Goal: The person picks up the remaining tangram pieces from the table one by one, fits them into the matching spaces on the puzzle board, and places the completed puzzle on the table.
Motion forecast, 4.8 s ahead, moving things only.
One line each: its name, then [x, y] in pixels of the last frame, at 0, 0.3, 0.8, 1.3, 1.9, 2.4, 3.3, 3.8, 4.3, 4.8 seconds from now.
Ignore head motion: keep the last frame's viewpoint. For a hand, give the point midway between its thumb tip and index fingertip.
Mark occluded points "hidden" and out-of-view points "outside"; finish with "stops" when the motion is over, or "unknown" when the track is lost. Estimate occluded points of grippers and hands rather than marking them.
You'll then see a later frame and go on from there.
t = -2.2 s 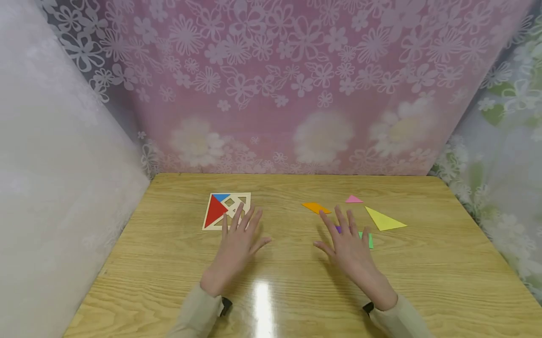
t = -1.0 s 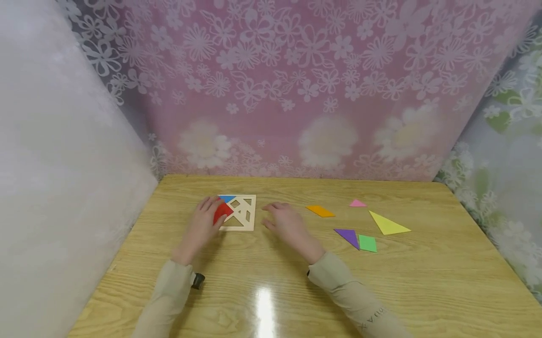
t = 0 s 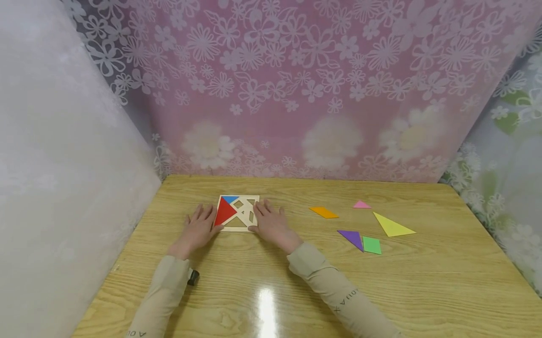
wooden tangram puzzle board: [237, 213] [239, 214] [244, 218] [249, 221] [255, 224] [262, 227] [275, 232] [282, 235] [289, 239] [297, 242]

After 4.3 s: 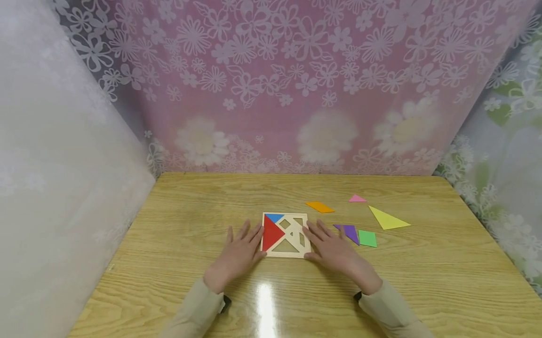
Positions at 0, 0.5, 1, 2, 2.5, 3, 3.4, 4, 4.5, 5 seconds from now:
wooden tangram puzzle board: [285, 235] [293, 238] [299, 239] [301, 244] stops
right hand: [310, 241] [317, 244] [323, 246] [325, 252] [325, 251] [349, 225] [385, 217] [388, 221] [388, 219] [390, 211]

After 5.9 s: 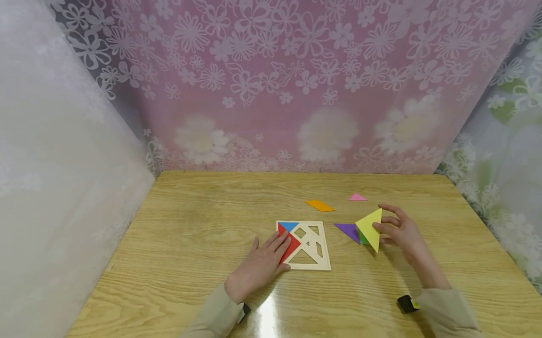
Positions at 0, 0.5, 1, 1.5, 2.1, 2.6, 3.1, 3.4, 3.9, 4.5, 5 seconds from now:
large yellow triangle: [371, 228] [361, 231] [350, 233] [337, 237] [327, 242] [318, 247] [308, 248] [303, 250] [300, 255] stops
right hand: [380, 214] [372, 216] [361, 221] [350, 227] [340, 233] [332, 234] [319, 236] [314, 238] [311, 246] stops

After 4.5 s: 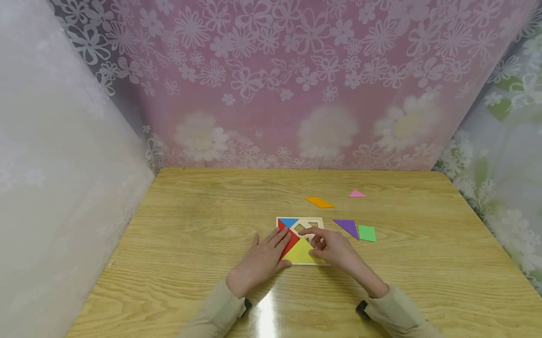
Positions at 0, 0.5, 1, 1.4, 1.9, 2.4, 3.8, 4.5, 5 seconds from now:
orange parallelogram: [320, 202] [320, 202] [320, 202] [320, 202] [320, 202] [320, 202] [322, 204] [331, 220] [325, 228]
right hand: [310, 244] [310, 246] [311, 246] [313, 239] [328, 223] [327, 203] [327, 201] [330, 211] [327, 217]

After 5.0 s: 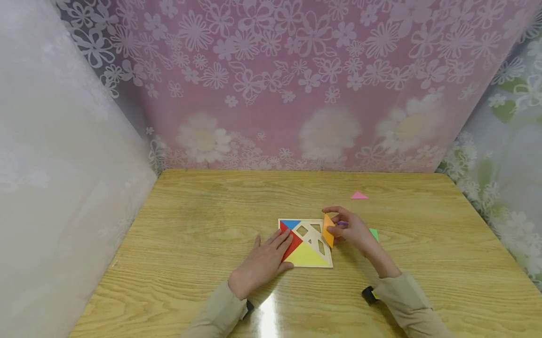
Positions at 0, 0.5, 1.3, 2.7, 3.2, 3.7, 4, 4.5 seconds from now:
orange parallelogram: [328, 230] [325, 236] [322, 246] stops
right hand: [330, 219] [327, 226] [323, 236] [331, 226] [360, 227] [372, 235] [373, 236] [369, 222]

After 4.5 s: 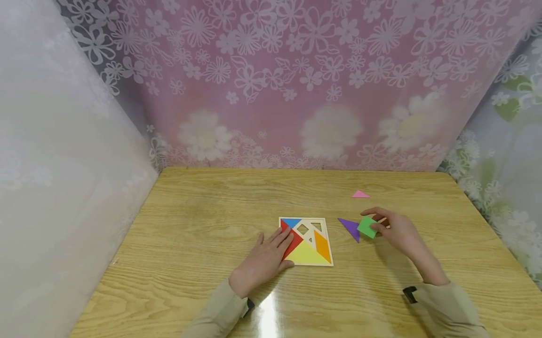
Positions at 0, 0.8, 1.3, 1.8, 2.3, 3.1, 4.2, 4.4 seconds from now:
green square: [368, 226] [341, 225] [321, 225] [310, 227] [304, 229] stops
right hand: [370, 220] [347, 219] [329, 220] [317, 221] [311, 223] [308, 225] [352, 192] [362, 188]

